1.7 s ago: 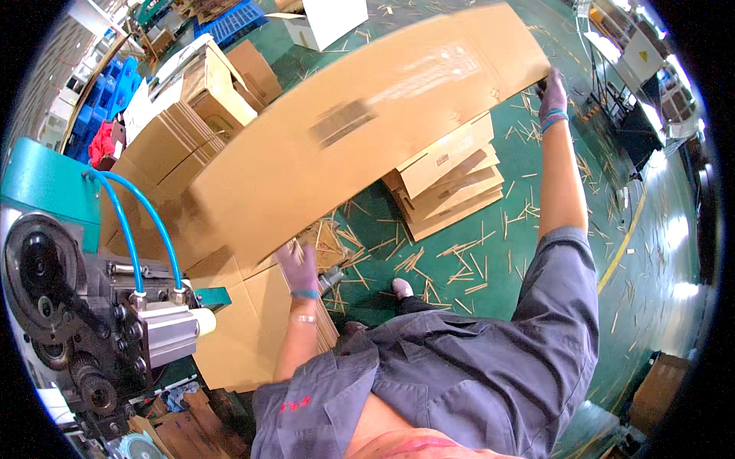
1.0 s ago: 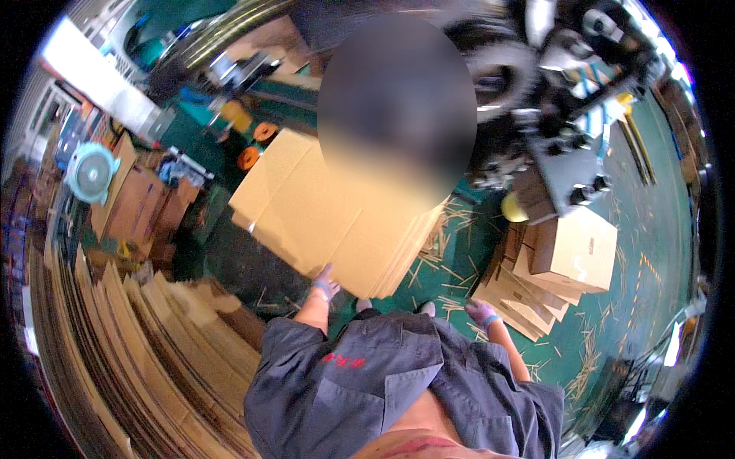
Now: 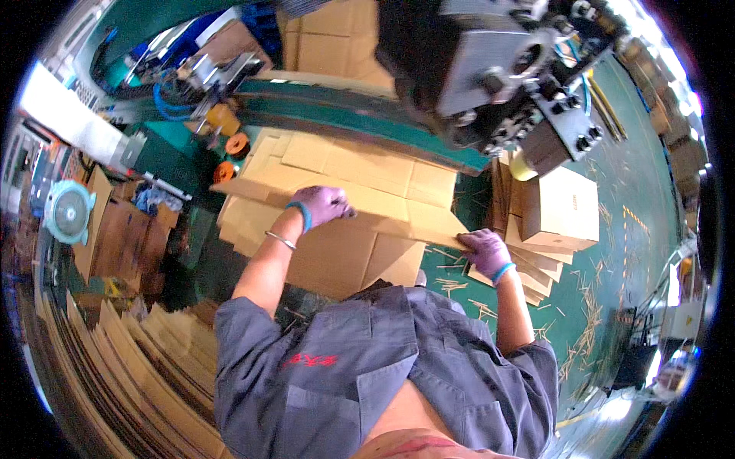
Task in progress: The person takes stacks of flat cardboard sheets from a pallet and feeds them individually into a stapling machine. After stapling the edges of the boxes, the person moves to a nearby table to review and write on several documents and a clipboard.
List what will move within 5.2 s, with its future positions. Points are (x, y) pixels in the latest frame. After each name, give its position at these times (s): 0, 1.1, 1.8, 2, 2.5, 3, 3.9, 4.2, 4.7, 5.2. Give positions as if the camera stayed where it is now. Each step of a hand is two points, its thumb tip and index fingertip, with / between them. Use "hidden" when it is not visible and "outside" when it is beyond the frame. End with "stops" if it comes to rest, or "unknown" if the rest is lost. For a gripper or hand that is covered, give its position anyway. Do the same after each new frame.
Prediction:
brown cardboard box: (350, 189) (472, 118) (517, 139) (469, 213) (401, 171) (458, 205) (489, 204) (500, 194) (505, 243) (560, 208)
left hand: (348, 211)/(342, 207) (357, 148)/(361, 116) (374, 133)/(380, 103) (402, 142)/(412, 115) (378, 142)/(374, 107) (333, 140)/(334, 116) (352, 210)/(340, 181) (370, 171)/(367, 159) (549, 259)/(550, 246) (515, 210)/(526, 200)
right hand: (467, 254)/(461, 237) (536, 96)/(524, 96) (573, 166)/(571, 151) (582, 197)/(581, 178) (582, 191)/(581, 174) (564, 186)/(563, 172) (628, 249)/(629, 241) (625, 244)/(625, 235) (561, 297)/(580, 280) (578, 267)/(589, 253)

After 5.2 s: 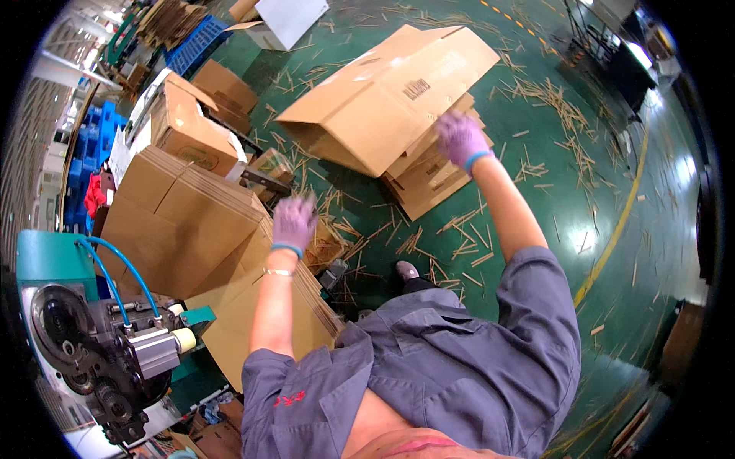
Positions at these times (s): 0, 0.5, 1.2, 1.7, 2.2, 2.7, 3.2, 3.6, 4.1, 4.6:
brown cardboard box: (390, 98) (368, 89) stops
brown cardboard box: (243, 316) (282, 340) (239, 357) (201, 389) (215, 357) (178, 279) (192, 237) (201, 256) (224, 298) (231, 320)
left hand: (315, 218)/(311, 197) (309, 358)/(315, 368) (284, 362)/(293, 357) (241, 373)/(229, 372) (238, 364)/(225, 362) (214, 368)/(198, 356) (197, 375)/(182, 363) (190, 368)/(175, 356) (186, 347)/(171, 337) (188, 346)/(174, 336)
right hand: (442, 147)/(434, 122) (427, 272)/(419, 259) (341, 328)/(321, 313) (315, 300)/(301, 290) (317, 284)/(300, 280) (291, 264)/(289, 267) (220, 124)/(217, 137) (229, 163)/(229, 160) (249, 208)/(229, 188) (243, 210)/(230, 169)

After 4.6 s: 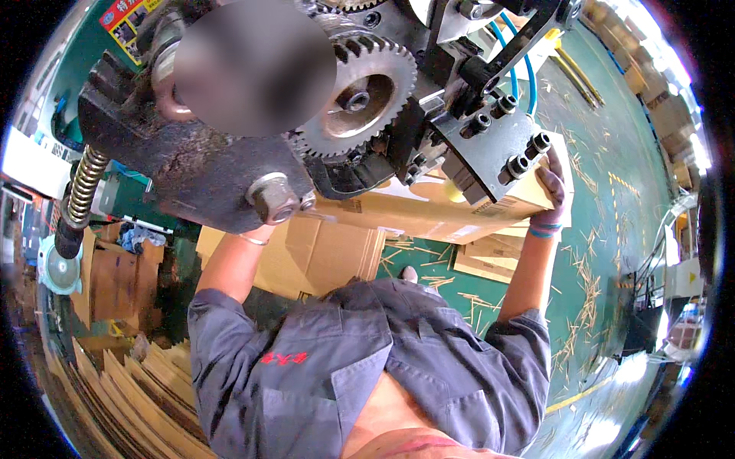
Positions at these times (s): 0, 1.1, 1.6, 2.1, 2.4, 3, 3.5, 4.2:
brown cardboard box: (431, 209) (397, 203) (479, 186) (510, 214) (549, 200) (542, 131) (542, 131) hidden
left hand: (294, 169)/(293, 144) (274, 166)/(269, 150) (294, 206)/(272, 189) (460, 240)/(452, 227) (541, 202)/(544, 188) (496, 142)/(497, 136) (475, 53)/(474, 40) (399, 8)/outside
right hand: (544, 172)/(540, 138) (524, 183)/(529, 165) (517, 208)/(539, 166) (549, 240)/(556, 206) (584, 232)/(590, 213) (522, 230)/(523, 229) (491, 123)/(488, 125) (467, 79)/(466, 83)

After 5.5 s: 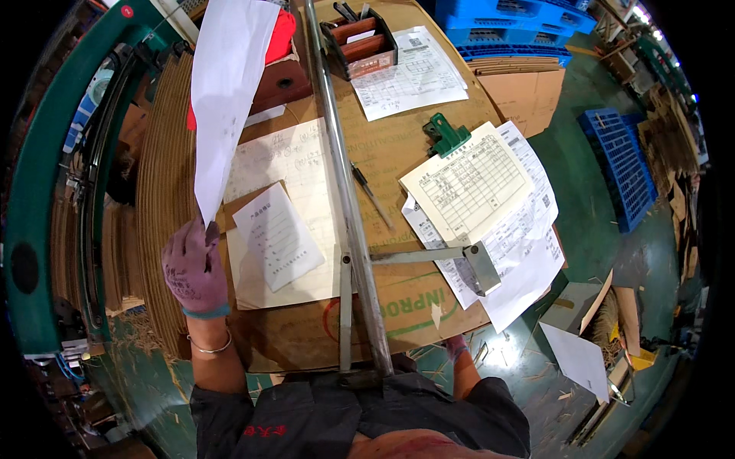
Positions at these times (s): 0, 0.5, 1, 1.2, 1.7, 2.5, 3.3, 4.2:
wide printed form with QR codes: (230, 92) (285, 142) (290, 159) stops
white printed paper sheet: (411, 71) (411, 71) (431, 68) (424, 61) (413, 51) (412, 47) (411, 47) (424, 68)
left hand: (210, 235)/(201, 210) (248, 224)/(242, 179) (391, 107)/(385, 84) (387, 86)/(373, 84) (385, 72)/(374, 75) (384, 71)/(373, 74) (385, 71)/(373, 76) (384, 102)/(384, 94)
right hand: (443, 330)/(441, 330) (577, 299)/(580, 288) (502, 273)/(508, 247) (502, 269)/(509, 245) stops

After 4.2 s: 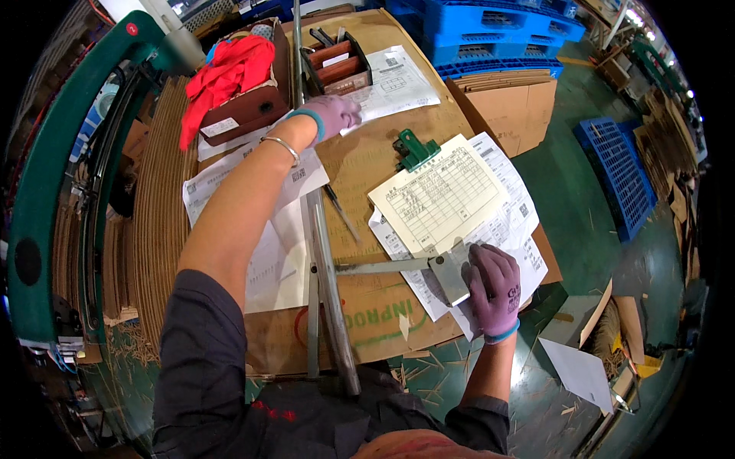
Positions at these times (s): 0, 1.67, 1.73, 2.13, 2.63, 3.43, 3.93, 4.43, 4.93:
wide printed form with QR codes: (253, 184) (247, 181) (248, 180) (249, 179) (251, 180) (281, 182) stops
white printed paper sheet: (390, 86) (377, 93) (377, 93) (377, 93) (377, 93) (377, 93) (389, 84) (377, 76) (374, 75)
left hand: (353, 122)/(355, 114) (279, 220)/(266, 185) (279, 221)/(267, 187) (275, 217)/(270, 191) (271, 211)/(273, 193) (311, 168)/(303, 124) (352, 124)/(344, 115) (343, 83)/(334, 79) (339, 86)/(333, 81)

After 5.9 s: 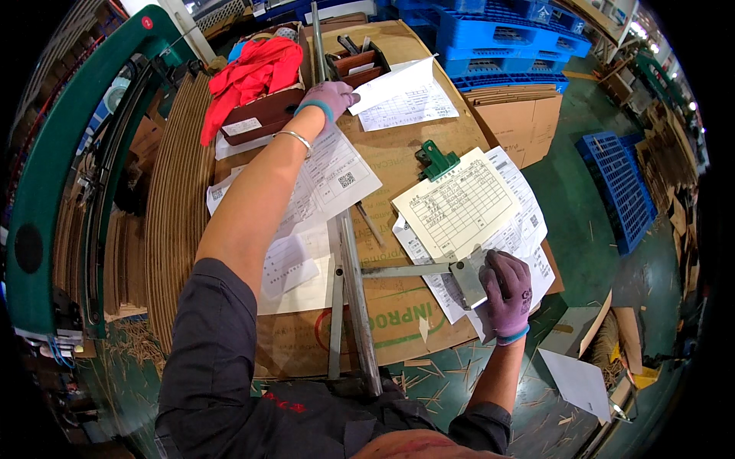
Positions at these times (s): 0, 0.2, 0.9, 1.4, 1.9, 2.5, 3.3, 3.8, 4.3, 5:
black pen: (370, 224) (370, 224) (370, 224) (370, 224) (370, 224) (370, 224) (464, 202) (516, 190) (509, 181) (508, 192)
right hand: (488, 281)/(493, 258) (488, 280)/(493, 258) (486, 277)/(490, 256) (485, 278)/(490, 256) (485, 273)/(489, 253) (496, 278)/(494, 257) (373, 234)/(377, 231) (535, 157)/(527, 160) (505, 160)/(481, 161) (514, 159)/(490, 155)

